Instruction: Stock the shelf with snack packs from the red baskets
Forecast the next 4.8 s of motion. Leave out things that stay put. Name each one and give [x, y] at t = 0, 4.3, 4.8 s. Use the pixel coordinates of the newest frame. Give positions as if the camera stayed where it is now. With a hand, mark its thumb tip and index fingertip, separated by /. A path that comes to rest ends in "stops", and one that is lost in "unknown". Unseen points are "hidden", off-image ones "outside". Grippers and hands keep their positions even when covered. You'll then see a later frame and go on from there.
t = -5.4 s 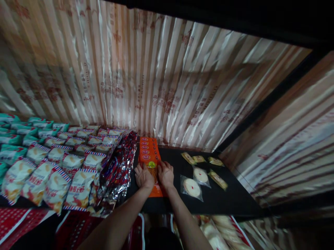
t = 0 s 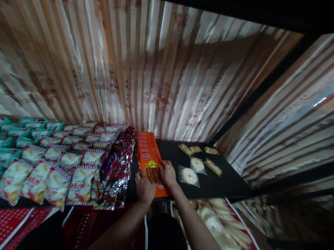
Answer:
orange snack stick pack: hidden [158, 225] [158, 186]
left hand: [148, 182]/[142, 169] [156, 233]/[157, 218] [158, 190]/[156, 182]
right hand: [161, 165]/[160, 160] [167, 201]/[163, 195] [165, 173]/[162, 170]

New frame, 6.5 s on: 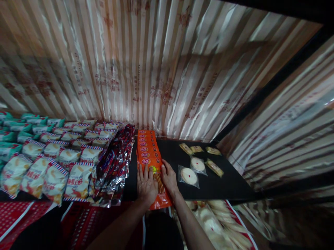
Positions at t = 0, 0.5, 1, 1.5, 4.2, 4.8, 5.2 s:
orange snack stick pack: [155, 183] [154, 182] [154, 182] [151, 183] [146, 186] [146, 182] [146, 183]
left hand: [153, 180]/[151, 167] [152, 178]/[150, 167] [163, 171]/[157, 159] [161, 171]/[155, 159] [153, 171]/[151, 159] stops
right hand: [163, 165]/[161, 160] [161, 166]/[158, 161] [168, 148]/[162, 146] [164, 146]/[159, 145] [159, 136]/[156, 135] [163, 152]/[161, 149] [160, 153]/[159, 148]

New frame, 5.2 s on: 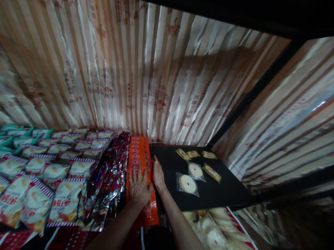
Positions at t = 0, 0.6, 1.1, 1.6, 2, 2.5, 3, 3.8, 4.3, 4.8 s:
left hand: [151, 183]/[146, 169] [150, 183]/[146, 169] [150, 183]/[145, 168] [150, 183]/[145, 169] [151, 183]/[145, 169] [151, 183]/[145, 169] [151, 182]/[146, 169] [151, 194]/[147, 181] [152, 194]/[148, 182] [150, 241]/[153, 226]
right hand: [156, 161]/[155, 156] [157, 160]/[155, 156] [158, 158]/[157, 154] [155, 157]/[155, 153] [155, 153]/[154, 149] [156, 152]/[155, 149] [169, 172]/[163, 166] [159, 179]/[155, 173] [157, 165]/[156, 161] [166, 223]/[161, 210]

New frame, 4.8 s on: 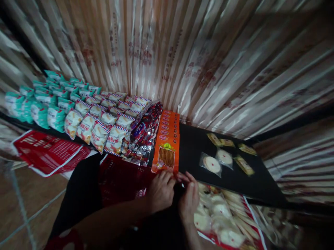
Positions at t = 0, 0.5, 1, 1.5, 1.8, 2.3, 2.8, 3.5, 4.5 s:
round white rice cracker pack: [211, 164] [210, 162] [203, 165] [201, 168] [199, 170] [209, 175] outside outside [249, 194]
left hand: [173, 186]/[177, 179] [163, 203]/[170, 202] [167, 213]/[174, 210] [162, 221]/[170, 219] [159, 218]/[169, 215] [175, 233]/[185, 227] outside/[201, 241] outside unknown
right hand: [192, 181]/[187, 172] [204, 165]/[208, 159] [199, 174]/[204, 165] [203, 183]/[201, 167] [204, 181]/[200, 170] [220, 182]/[211, 175] outside outside [270, 203]/[254, 192]

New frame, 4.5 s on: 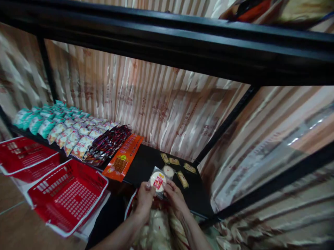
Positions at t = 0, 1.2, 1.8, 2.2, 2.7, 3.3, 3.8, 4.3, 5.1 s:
round white rice cracker pack: [158, 182] [147, 143] stops
round white rice cracker pack: [168, 172] [168, 172] [168, 172] [168, 170] [160, 173] [158, 159] [150, 153] [146, 145] [145, 145]
right hand: [163, 183]/[163, 182] [150, 145]/[151, 145] [155, 150]/[155, 148] [168, 173]/[166, 170] [162, 179]/[163, 170] [163, 156]/[163, 159] [153, 151]/[154, 151] [148, 146]/[149, 145] [151, 150]/[152, 149]

